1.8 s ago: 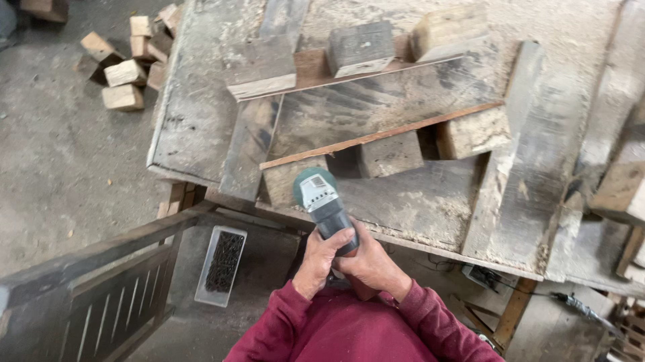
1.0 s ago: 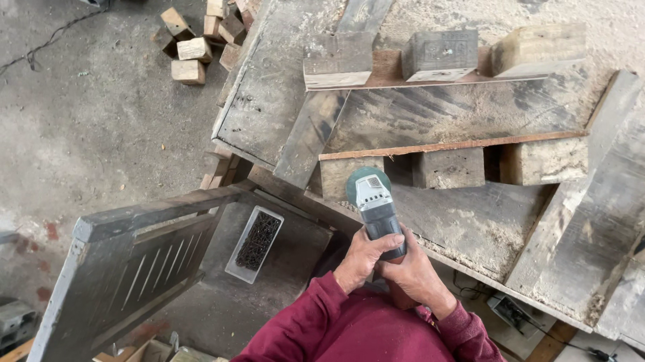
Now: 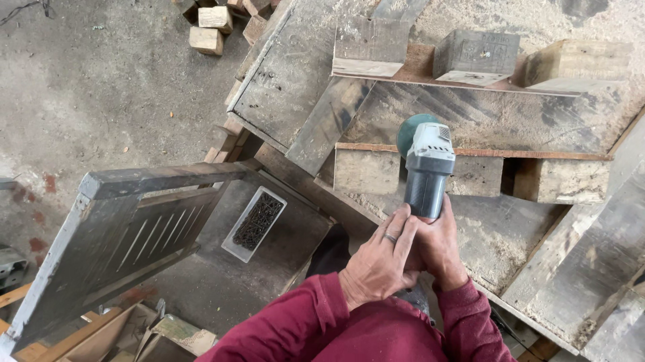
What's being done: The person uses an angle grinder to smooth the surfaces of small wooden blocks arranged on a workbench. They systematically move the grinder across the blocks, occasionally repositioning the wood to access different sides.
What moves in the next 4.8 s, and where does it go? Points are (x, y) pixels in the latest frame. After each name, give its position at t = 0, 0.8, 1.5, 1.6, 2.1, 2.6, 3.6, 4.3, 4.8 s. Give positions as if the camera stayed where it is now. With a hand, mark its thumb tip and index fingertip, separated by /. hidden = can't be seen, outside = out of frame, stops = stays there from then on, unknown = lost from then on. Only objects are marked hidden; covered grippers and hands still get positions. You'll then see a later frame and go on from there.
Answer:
angle grinder with green disc: (427, 183) (371, 207) (386, 209) (377, 210) (431, 215) (474, 214) (551, 228) (604, 232) (543, 231)
left hand: (416, 276)/(410, 220) (388, 214)/(387, 207) (408, 221)/(403, 212) (396, 216)/(392, 207) (454, 225)/(451, 219) (502, 224)/(495, 217) (578, 242)/(565, 233) (633, 248)/(617, 241) (576, 245)/(560, 237)
right hand: (407, 217)/(423, 193) (370, 251)/(390, 197) (380, 256)/(397, 205) (376, 253)/(393, 201) (425, 258)/(442, 208) (470, 255)/(481, 210) (544, 268)/(555, 225) (593, 263)/(610, 232) (540, 274)/(549, 225)

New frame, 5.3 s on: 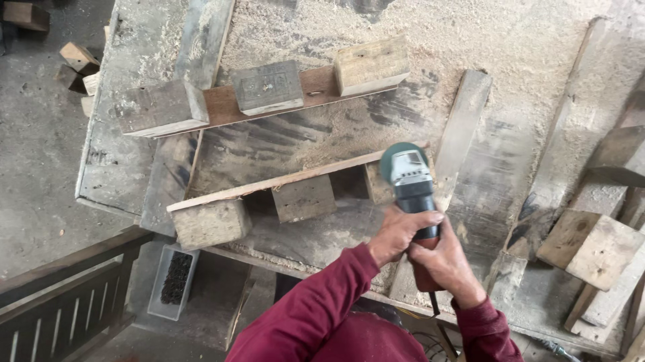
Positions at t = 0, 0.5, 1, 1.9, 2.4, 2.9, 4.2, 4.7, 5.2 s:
angle grinder with green disc: (416, 204) (434, 200) (318, 215) (148, 231) (146, 217) (141, 226) (157, 209) (157, 209) (172, 220)
left hand: (440, 217)/(434, 210) (455, 214)/(452, 204) (335, 223)/(334, 213) (157, 233)/(163, 223) (153, 225)/(160, 218) (150, 224)/(153, 212) (162, 216)/(170, 207) (167, 214)/(177, 206) (183, 221)/(191, 211)
right hand: (408, 248)/(431, 202) (420, 242)/(442, 198) (314, 261)/(333, 203) (150, 276)/(169, 218) (150, 262)/(172, 215) (140, 270)/(160, 209) (161, 257)/(183, 207) (155, 256)/(175, 199) (170, 264)/(187, 208)

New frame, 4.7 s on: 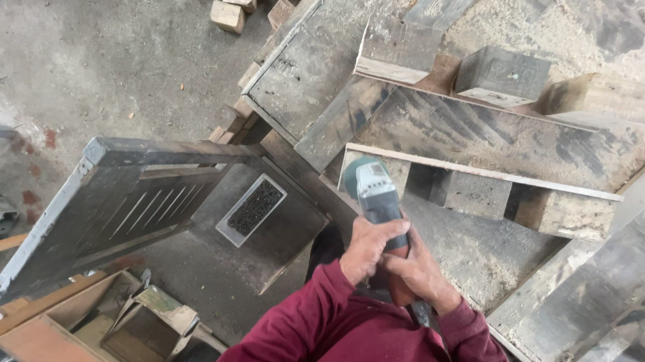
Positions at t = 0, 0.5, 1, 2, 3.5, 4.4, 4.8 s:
angle grinder with green disc: (383, 213) (395, 229) (413, 232) (410, 231) (368, 236) (364, 237) (382, 242)
left hand: (403, 224)/(400, 217) (419, 236)/(416, 227) (437, 251)/(433, 244) (431, 245)/(426, 238) (388, 247)/(384, 233) (384, 249)/(380, 235) (401, 256)/(396, 241)
right hand: (382, 261)/(394, 207) (393, 274)/(403, 220) (413, 282)/(426, 234) (408, 277)/(420, 229) (370, 282)/(388, 227) (369, 284)/(381, 229) (384, 289)/(398, 235)

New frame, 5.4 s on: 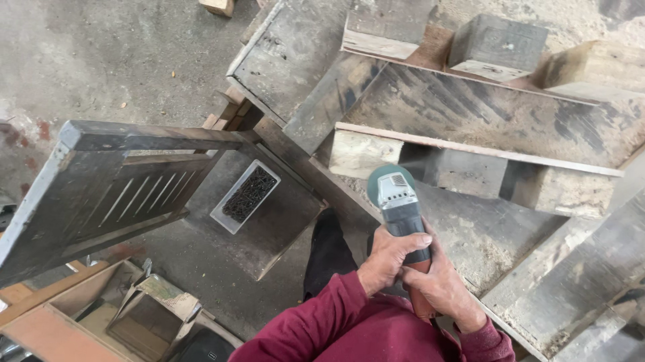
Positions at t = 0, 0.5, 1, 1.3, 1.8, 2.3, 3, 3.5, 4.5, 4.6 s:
angle grinder with green disc: (404, 224) (369, 216) (416, 225) (412, 229) (410, 214) (384, 217) (382, 205) (361, 219) (404, 217) (404, 224)
left hand: (426, 238)/(421, 227) (388, 226)/(383, 213) (438, 240)/(435, 231) (437, 243)/(433, 234) (432, 234)/(427, 225) (406, 229)/(401, 220) (403, 220)/(401, 215) (384, 225)/(379, 213) (426, 233)/(423, 226) (427, 235)/(422, 227)
right hand: (404, 273)/(423, 219) (371, 264)/(387, 209) (411, 272)/(432, 222) (412, 279)/(429, 224) (407, 264)/(422, 213) (383, 265)/(396, 214) (380, 253)/(394, 207) (365, 266)/(375, 208) (403, 266)/(414, 220) (404, 271)/(414, 221)

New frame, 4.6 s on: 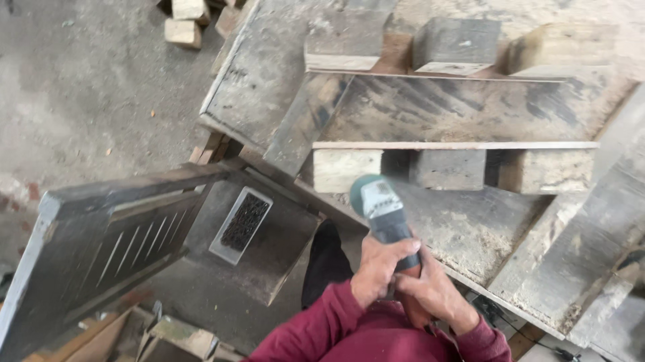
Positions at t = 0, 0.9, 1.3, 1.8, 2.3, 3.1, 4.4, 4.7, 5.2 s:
angle grinder with green disc: (390, 229) (444, 245) (459, 246) (443, 249) (449, 238) (466, 247) (463, 239) (457, 254) (443, 241)
left hand: (413, 238)/(408, 230) (470, 261)/(464, 250) (486, 266)/(478, 253) (472, 253)/(465, 244) (474, 255)/(467, 247) (495, 260)/(488, 251) (492, 255)/(482, 245) (486, 263)/(475, 251) (469, 262)/(463, 253)
right hand: (393, 277)/(400, 224) (445, 295)/(461, 237) (455, 295)/(478, 244) (447, 290)/(453, 236) (453, 289)/(462, 238) (467, 294)/(475, 242) (468, 289)/(473, 234) (460, 300)/(464, 245) (448, 294)/(456, 238)

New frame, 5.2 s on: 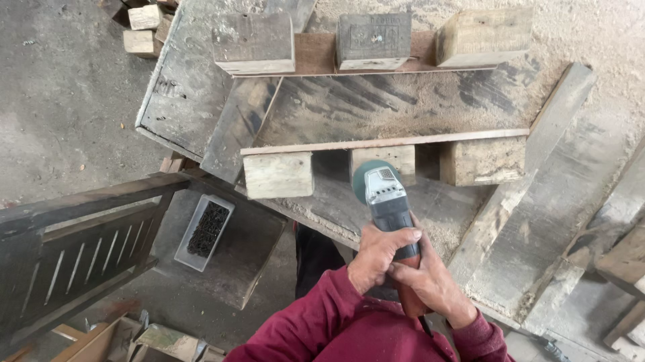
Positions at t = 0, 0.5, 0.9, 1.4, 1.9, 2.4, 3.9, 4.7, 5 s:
angle grinder with green disc: (393, 220) (379, 235) (400, 233) (431, 232) (392, 224) (424, 238) (433, 246) (419, 237) (424, 212)
left hand: (416, 240)/(412, 232) (399, 247)/(394, 233) (423, 247)/(420, 235) (453, 251)/(448, 235) (411, 238)/(410, 226) (447, 255)/(444, 240) (458, 258)/(448, 243) (446, 246)/(438, 233) (445, 224)/(436, 209)
right hand: (394, 273)/(409, 216) (379, 284)/(395, 224) (399, 280)/(417, 222) (422, 277)/(449, 226) (391, 271)/(413, 212) (413, 282)/(442, 229) (429, 292)/(452, 239) (420, 283)/(435, 224) (419, 257)/(442, 199)

